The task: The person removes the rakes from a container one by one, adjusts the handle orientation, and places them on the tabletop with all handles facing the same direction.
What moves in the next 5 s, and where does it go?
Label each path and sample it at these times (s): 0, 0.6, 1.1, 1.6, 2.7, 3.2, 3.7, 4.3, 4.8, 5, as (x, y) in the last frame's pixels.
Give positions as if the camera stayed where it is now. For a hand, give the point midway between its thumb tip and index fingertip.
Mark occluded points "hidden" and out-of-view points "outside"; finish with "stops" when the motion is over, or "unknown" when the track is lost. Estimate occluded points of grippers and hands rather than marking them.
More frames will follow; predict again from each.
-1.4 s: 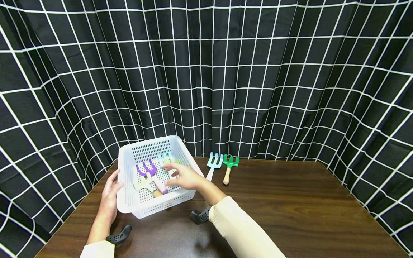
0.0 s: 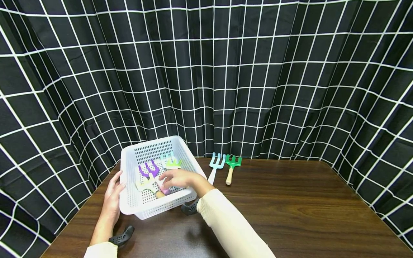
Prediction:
purple rake with pink handle: (156, 178) (157, 177) (157, 177) (158, 179) (163, 168) (163, 167) (164, 167) (165, 163) (169, 161) (173, 160)
right hand: (165, 185) (163, 189) (164, 193) (166, 194) (175, 167) (176, 163) (178, 162) (181, 154) (187, 154) (192, 155)

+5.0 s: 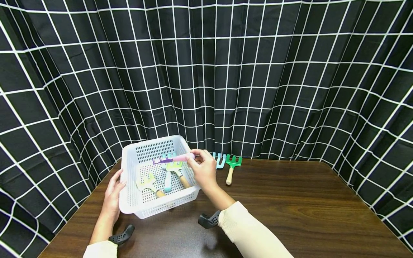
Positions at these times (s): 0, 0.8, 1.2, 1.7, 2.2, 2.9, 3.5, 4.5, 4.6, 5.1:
purple rake with pink handle: (174, 159) (198, 156) (214, 158) (236, 163) (247, 171) (257, 178) (256, 176) (249, 175) stops
right hand: (193, 154) (220, 161) (234, 166) (253, 171) (263, 181) (268, 189) (263, 188) (250, 191) stops

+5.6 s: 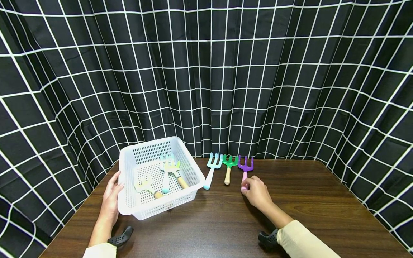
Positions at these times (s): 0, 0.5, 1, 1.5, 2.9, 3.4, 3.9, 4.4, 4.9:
right hand: (246, 188) (246, 180) (235, 169) (214, 165) (178, 170) (174, 175) (171, 184) stops

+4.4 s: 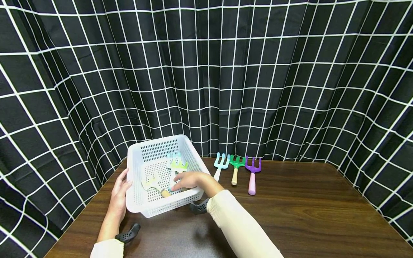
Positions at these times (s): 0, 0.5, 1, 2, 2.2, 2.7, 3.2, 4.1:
light green rake with wooden handle: (183, 174) (183, 174) (179, 168) (179, 173) (179, 173) (180, 173) (180, 171) (180, 165)
right hand: (177, 186) (176, 185) (180, 168) (181, 177) (180, 181) (179, 187) (179, 184) (182, 162)

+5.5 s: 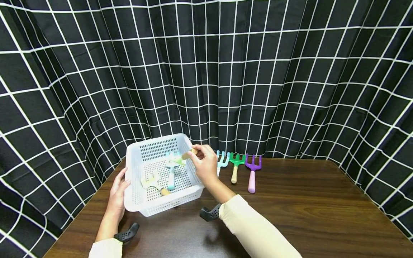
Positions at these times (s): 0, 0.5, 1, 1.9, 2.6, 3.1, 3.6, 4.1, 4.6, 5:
light green rake with wooden handle: (183, 158) (192, 159) (206, 157) (248, 164) (267, 169) (274, 172) (278, 172) (276, 173) (274, 173) (273, 174)
right hand: (194, 150) (208, 153) (227, 159) (265, 164) (282, 164) (286, 166) (286, 169) (281, 174) (278, 180) (277, 185)

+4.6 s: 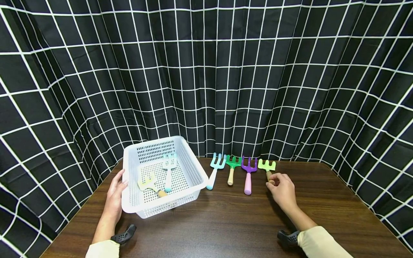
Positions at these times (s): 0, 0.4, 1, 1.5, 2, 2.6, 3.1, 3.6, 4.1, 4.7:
right hand: (273, 182) (272, 186) (272, 188) (272, 188) (269, 179) (254, 171) (236, 164) (213, 168) (201, 171) (187, 173)

